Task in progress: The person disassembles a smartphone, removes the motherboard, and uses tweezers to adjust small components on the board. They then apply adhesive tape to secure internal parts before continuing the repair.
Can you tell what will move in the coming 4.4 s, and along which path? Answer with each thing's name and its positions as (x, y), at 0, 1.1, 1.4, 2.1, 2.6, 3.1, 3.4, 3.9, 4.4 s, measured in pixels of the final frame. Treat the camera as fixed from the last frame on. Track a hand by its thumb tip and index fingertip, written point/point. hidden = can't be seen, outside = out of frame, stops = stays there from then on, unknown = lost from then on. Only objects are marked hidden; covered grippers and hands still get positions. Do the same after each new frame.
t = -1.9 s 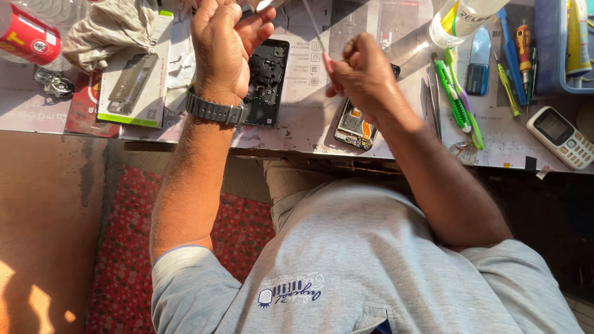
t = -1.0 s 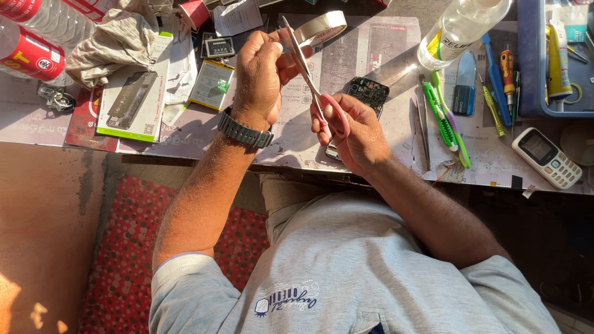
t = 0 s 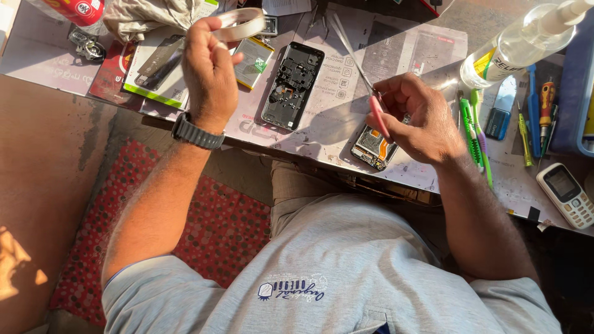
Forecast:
pink-handled scissors: (368, 83) (263, 52) stops
roll of clear tape: (238, 24) (222, 62) stops
opened smartphone with orange flex cables: (382, 133) (382, 133) (382, 133) (382, 133) (376, 128) (376, 131) (369, 131) (369, 131) (382, 117)
left hand: (224, 45)/(225, 43) (294, 97)/(307, 96) (365, 101)/(381, 100) (376, 108)/(394, 103) (358, 146)/(350, 108) (354, 137)/(351, 131) (344, 130)/(344, 125) (348, 120)/(346, 113) (363, 110)/(365, 103)
right hand: (370, 113)/(374, 95) (307, 125)/(334, 102) (369, 108)/(387, 102) (403, 111)/(414, 110) (388, 159)/(403, 130) (391, 159)/(417, 133) (389, 159)/(409, 134) (383, 165)/(400, 138) (396, 146)/(461, 105)

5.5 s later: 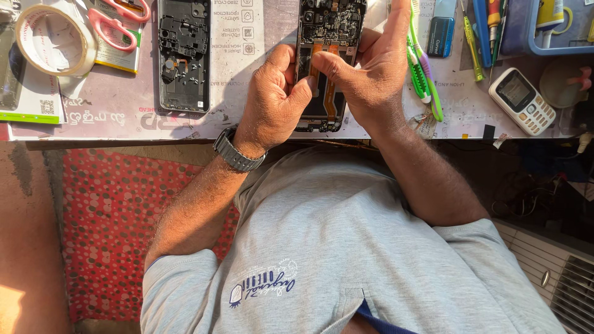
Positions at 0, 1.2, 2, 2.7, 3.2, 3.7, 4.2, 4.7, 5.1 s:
opened smartphone with orange flex cables: (326, 60) (318, 35) (325, 35) (328, 37) (332, 37) (333, 39) (334, 42) (337, 48) (333, 49)
left hand: (311, 79)/(312, 60) (310, 53)/(302, 50) (314, 54)/(307, 43) (321, 58)/(311, 47) (322, 60)/(312, 51) (320, 63)/(315, 47) (320, 68)/(317, 51) (319, 76)/(321, 49) (321, 85)/(321, 53)
right hand: (318, 56)/outside (334, 56)/(328, 50) (324, 45)/(326, 44) (323, 46)/(324, 45) (323, 49)/(327, 47) (334, 42)/(367, 43) (322, 38)/(341, 13) (326, 43)/(337, 19) (321, 55)/(339, 15)

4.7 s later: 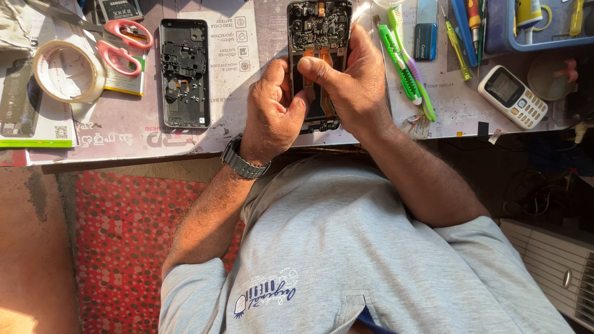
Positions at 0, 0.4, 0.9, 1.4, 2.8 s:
opened smartphone with orange flex cables: (318, 66) (316, 66) (312, 67) (313, 69) (310, 77)
left hand: (305, 92)/(305, 67) (309, 100)/(306, 71) (301, 99)/(302, 61) (301, 101)/(302, 58) (277, 106)/(264, 112)
right hand: (308, 62)/(317, 40) (303, 73)/(318, 36) (309, 67)/(317, 38) (313, 55)/(311, 38) (313, 76)/(337, 62)

